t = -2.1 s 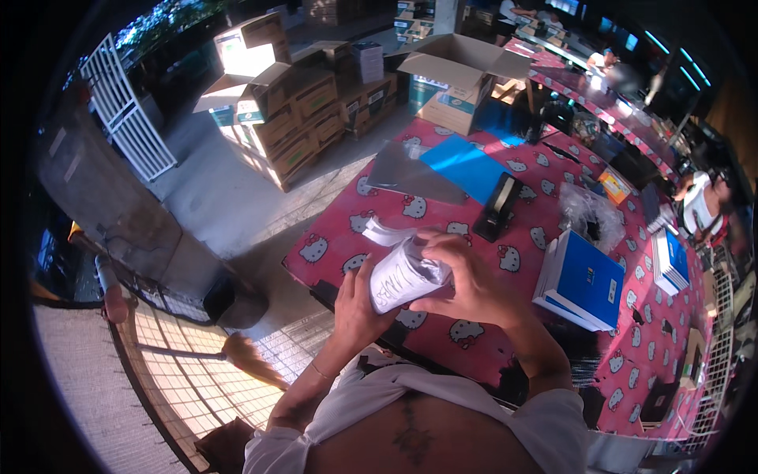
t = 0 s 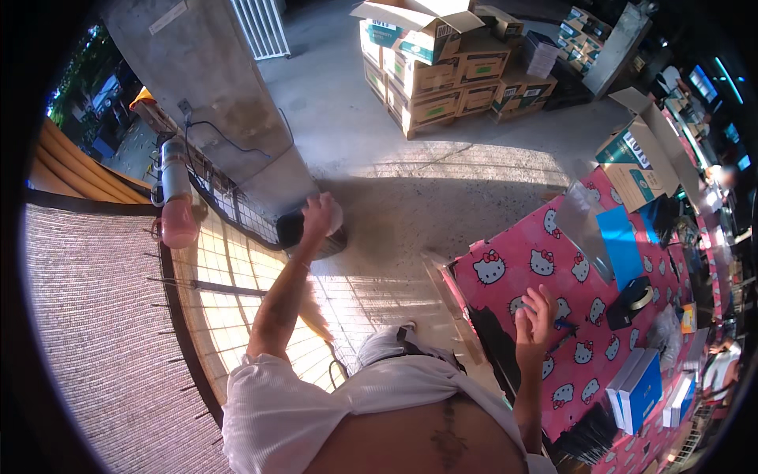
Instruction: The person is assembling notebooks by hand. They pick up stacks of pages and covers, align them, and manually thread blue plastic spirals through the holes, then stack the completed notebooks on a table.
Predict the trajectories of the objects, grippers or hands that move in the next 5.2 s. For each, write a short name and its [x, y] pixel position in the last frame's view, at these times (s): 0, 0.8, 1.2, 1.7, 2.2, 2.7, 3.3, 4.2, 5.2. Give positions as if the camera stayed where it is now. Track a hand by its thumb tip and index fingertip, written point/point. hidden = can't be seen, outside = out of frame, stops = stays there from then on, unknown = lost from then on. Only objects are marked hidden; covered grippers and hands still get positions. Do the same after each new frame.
bundle of black spiral coils: [586, 436] [586, 436] [586, 436] [586, 436] [586, 436] [578, 431] [574, 422] [562, 363] [576, 294]
blue-handled pliers: [564, 325] [564, 325] [564, 325] [564, 325] [564, 325] [564, 325] [564, 325] [527, 281] [557, 359]
slim pen-like tool: hidden [564, 338] [564, 338] [564, 338] [564, 338] [564, 338] [564, 338] [529, 292] hidden
left hand: [331, 195]/[325, 197] [433, 458]/[442, 467] outside outside [566, 453]/[597, 436] [597, 422]/[608, 396] [563, 436]/[550, 425] [525, 304]/[527, 279] [563, 313]/[583, 290]
right hand: [520, 311]/[529, 290] outside outside outside [569, 462]/[602, 457] [566, 454]/[559, 446] [564, 435]/[569, 430] [560, 397]/[585, 360] [612, 443]/[627, 440]

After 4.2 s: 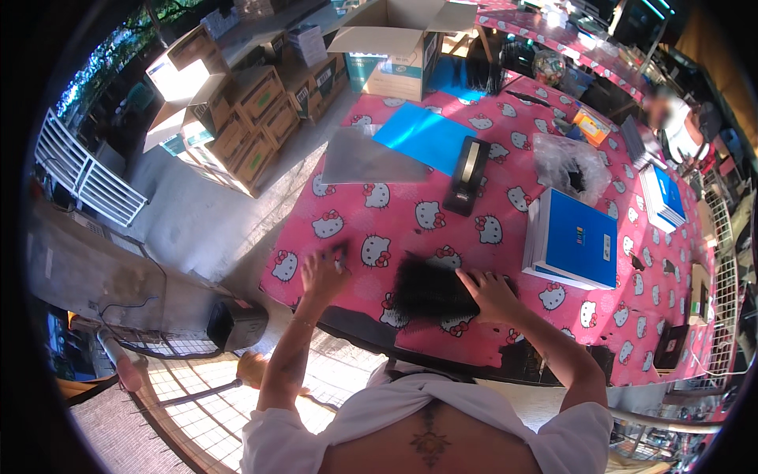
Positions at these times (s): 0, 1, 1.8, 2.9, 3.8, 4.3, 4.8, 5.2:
bundle of black spiral coils: [435, 290] [384, 225] [385, 237] stops
dark slotted notebook holder: [670, 347] [670, 347] [642, 329] [526, 339] stops
light blue notebook: [580, 238] [580, 238] [578, 239] [580, 291] [575, 313] [570, 306] [522, 304] [530, 317]
blue-handled pliers: [328, 254] [398, 296] stops
slim pen-like tool: [338, 261] hidden hidden hidden hidden hidden [411, 312] [411, 312]
left hand: [346, 271]/[332, 251] [394, 248]/[388, 215] [561, 276]/[571, 261] [545, 283]/[554, 266] [549, 311]/[555, 303] [540, 305]/[546, 298] [490, 306]/[487, 278] [378, 188]/[374, 179]
right hand: [475, 318]/[459, 268] [597, 310]/[614, 294] [647, 356]/[652, 352] [597, 333]/[598, 316] [589, 336]/[590, 325] [583, 332]/[584, 319] [544, 328]/[553, 316] [550, 336]/[561, 323]

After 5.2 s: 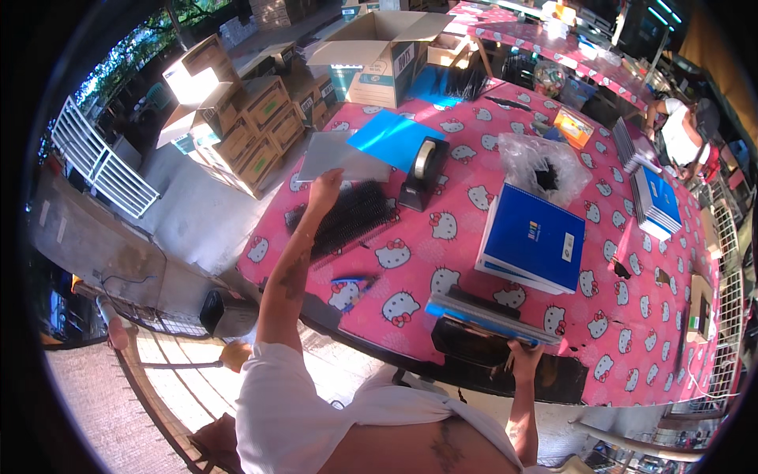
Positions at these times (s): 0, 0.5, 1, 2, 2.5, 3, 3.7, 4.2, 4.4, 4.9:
light blue notebook: [491, 320] [503, 333] [497, 322] [505, 321] [504, 323] [494, 323] [500, 319] [493, 312] stops
clear plastic spiral coil: hidden hidden [349, 185] [426, 288] [444, 280] [447, 284] [449, 277] [438, 272] [439, 270] [449, 267]
left hand: [350, 183]/[350, 176] [355, 198]/[353, 199] [360, 199]/[357, 193] [423, 294]/[426, 284] [435, 290]/[439, 282] [438, 294]/[441, 280] [449, 282]/[446, 268] [458, 319]/[445, 276] [464, 320]/[458, 279] [482, 317]/[478, 274]
right hand: [510, 342]/[525, 331] [515, 350]/[532, 334] [531, 344]/[566, 321] [446, 292]/[448, 282] [453, 298]/[456, 286] [463, 308]/[461, 295] [472, 302]/[470, 289] [488, 306]/[487, 293] [491, 307]/[489, 293] [493, 306]/[492, 287]

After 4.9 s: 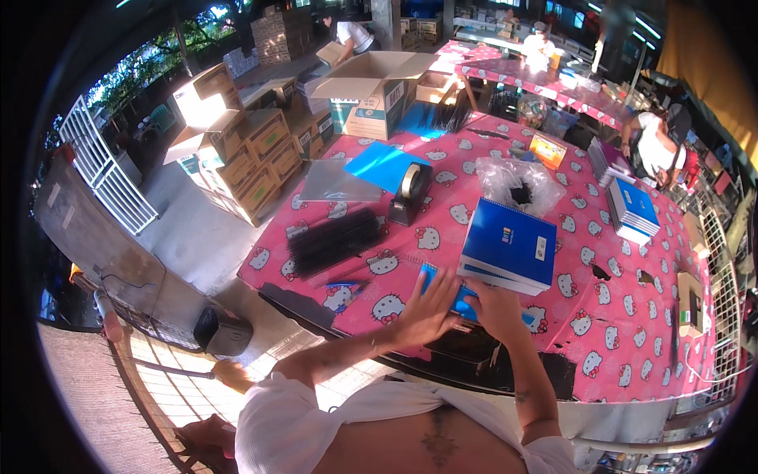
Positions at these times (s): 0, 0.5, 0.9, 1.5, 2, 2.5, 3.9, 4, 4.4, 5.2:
light blue notebook: [469, 302] [489, 314] [466, 301] [469, 306] [467, 300] [455, 310] [500, 333] [502, 334] [598, 313] [599, 329]
blue-handled pliers: [345, 284] [345, 284] [345, 284] [345, 284] [345, 284] [345, 284] [426, 317] [420, 302] hidden hidden
clear plastic spiral coil: [428, 264] [465, 293] [470, 292] [469, 293] [468, 289] [459, 301] [501, 321] [506, 322] [648, 316] [618, 342]
left hand: [461, 310]/[454, 269] [467, 305]/[473, 279] [468, 336]/[465, 299] [489, 322]/[484, 281] [483, 329]/[486, 294] [478, 342]/[470, 305] [420, 301]/[433, 309] [423, 304]/[427, 301] [384, 291]/[388, 276] [504, 261]/[507, 253]
right hand: [470, 298]/[468, 280] [520, 332]/[525, 292] [503, 320]/[501, 305] [496, 321]/[493, 303] [489, 323]/[489, 302] [488, 333]/[489, 312] [454, 296]/[460, 290] [456, 298]/[460, 289] [637, 307]/[642, 300] [550, 291]/[548, 286]

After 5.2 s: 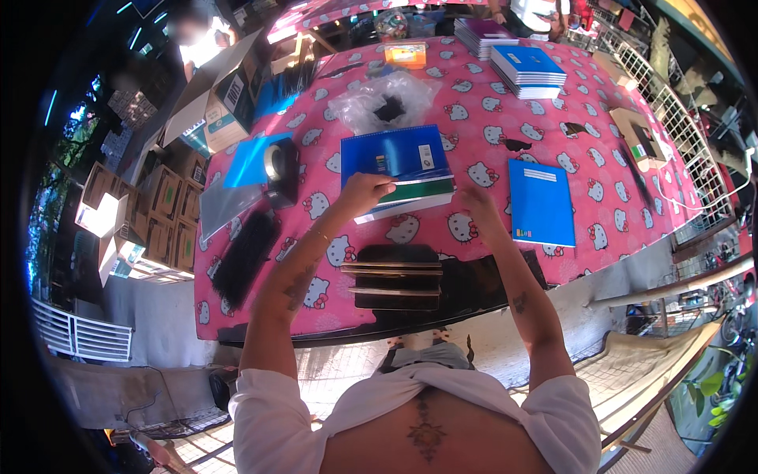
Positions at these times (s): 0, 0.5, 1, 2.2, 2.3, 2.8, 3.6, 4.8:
dark blue notebook: [394, 155] [405, 205] [439, 249] [388, 262] [386, 263] [386, 265] [368, 266] [370, 256]
clear plastic spiral coil: hidden hidden hidden [311, 251] [311, 249] [316, 246] [329, 243] [332, 240]
left hand: [393, 188]/[394, 178] [376, 246]/[379, 227] [379, 250]/[379, 240] [311, 263]/[310, 254] [308, 259]/[309, 249] [313, 253]/[313, 248] [335, 250]/[335, 242] [341, 251]/[336, 240]
right hand: [461, 192]/[458, 187] [444, 209]/[440, 192] [486, 259]/[485, 250] [333, 253]/[329, 243] [333, 252]/[329, 243] [332, 251]/[331, 244] [343, 253]/[337, 242] [385, 252]/[381, 241]

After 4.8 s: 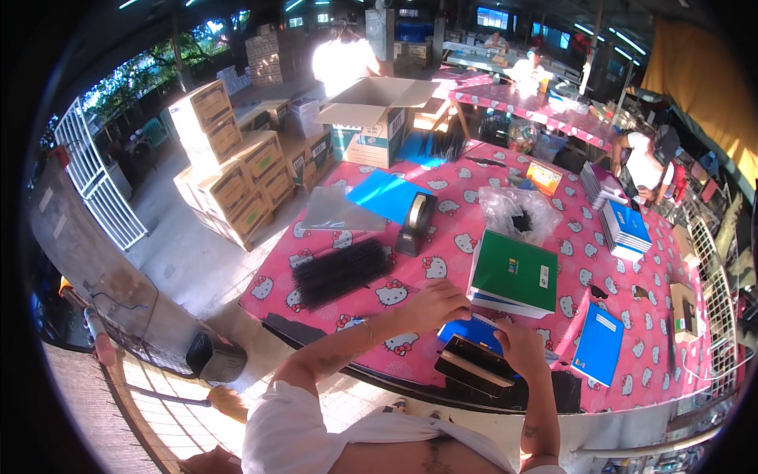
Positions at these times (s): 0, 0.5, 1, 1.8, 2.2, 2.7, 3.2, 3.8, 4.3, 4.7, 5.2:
dark blue notebook: [486, 335] [480, 339] [492, 340] [497, 340] [499, 337] [509, 348] [500, 343] [490, 338] [489, 336] [491, 352] [498, 356]
clear plastic spiral coil: [462, 308] [458, 311] [441, 301] [448, 301] [455, 303] [486, 323] [486, 319] [494, 326] [500, 325] [493, 346] [502, 355]
left hand: [466, 320]/[464, 309] [465, 324]/[460, 313] [468, 355]/[459, 310] [481, 364]/[487, 325] [493, 349]/[494, 309] [500, 342]/[500, 327] [502, 348]/[504, 307] [513, 370]/[523, 331] [528, 384]/[540, 342] [479, 350]/[468, 316] [376, 334]/[376, 317]
right hand: [497, 337]/[496, 327] [490, 333]/[495, 330] [487, 329]/[491, 326] [499, 337]/[500, 327] [502, 341]/[507, 315] [520, 360]/[518, 344] [519, 359]/[517, 343] [517, 359]/[515, 344] [516, 360]/[516, 340] [510, 378]/[514, 362] [463, 398]/[487, 376]

